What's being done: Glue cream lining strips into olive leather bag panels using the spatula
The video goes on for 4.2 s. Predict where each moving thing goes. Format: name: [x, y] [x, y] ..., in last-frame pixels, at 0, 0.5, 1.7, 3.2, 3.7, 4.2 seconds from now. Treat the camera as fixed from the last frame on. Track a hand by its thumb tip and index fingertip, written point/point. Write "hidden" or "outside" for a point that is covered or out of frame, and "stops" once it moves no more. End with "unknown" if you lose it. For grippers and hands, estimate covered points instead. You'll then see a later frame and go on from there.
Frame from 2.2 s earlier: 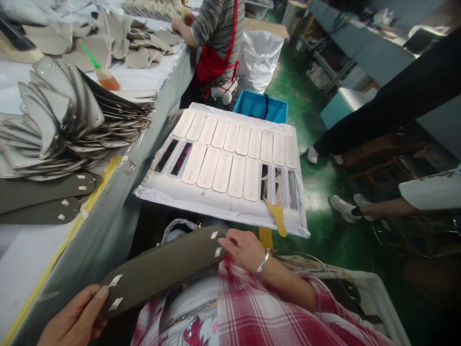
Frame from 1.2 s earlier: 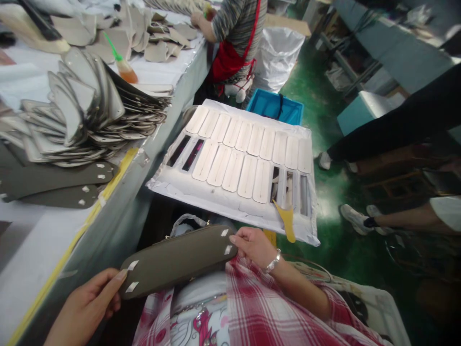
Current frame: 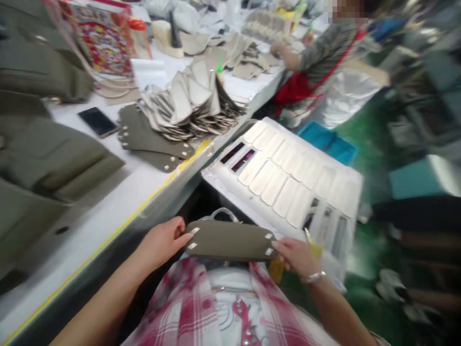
olive leather base panel with metal studs: [230, 240] [229, 241] [245, 240] [259, 236] [250, 241] [241, 246]
left hand: [189, 236]/[180, 238] [271, 262]/[273, 232] [254, 249]/[249, 221] unknown
right hand: [272, 243]/[277, 254] [277, 245]/[283, 253] [277, 241]/[283, 239] [233, 255]/[231, 228] unknown

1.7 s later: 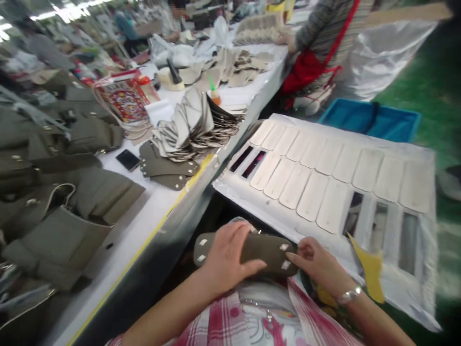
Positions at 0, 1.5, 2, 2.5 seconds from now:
olive leather base panel with metal studs: [249, 253] [267, 247] [257, 253] [245, 260]
right hand: [291, 252]/[300, 249] [239, 270]/[235, 240] unknown

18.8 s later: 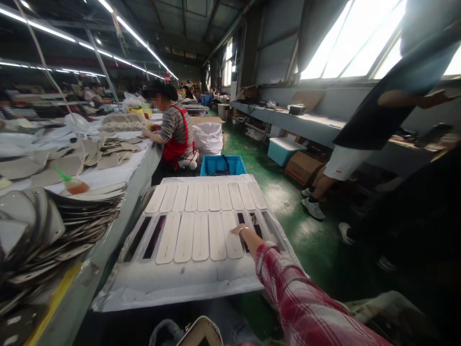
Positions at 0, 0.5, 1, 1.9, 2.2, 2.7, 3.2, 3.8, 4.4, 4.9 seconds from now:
cream lining strip with olive pocket: [232, 235] [219, 241] [187, 256] outside outside outside outside outside outside outside

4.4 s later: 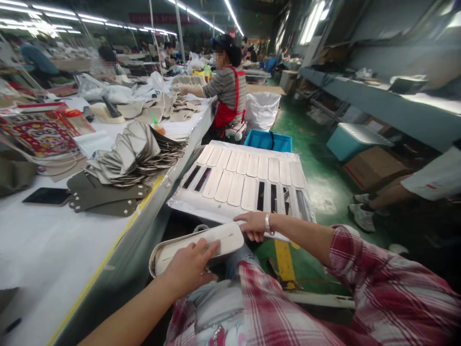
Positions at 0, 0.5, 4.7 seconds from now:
olive leather bag with cream interior: [194, 263] [196, 256] [206, 253]
left hand: [213, 276]/[219, 242] [209, 273]/[223, 241] [156, 255]/[153, 270]

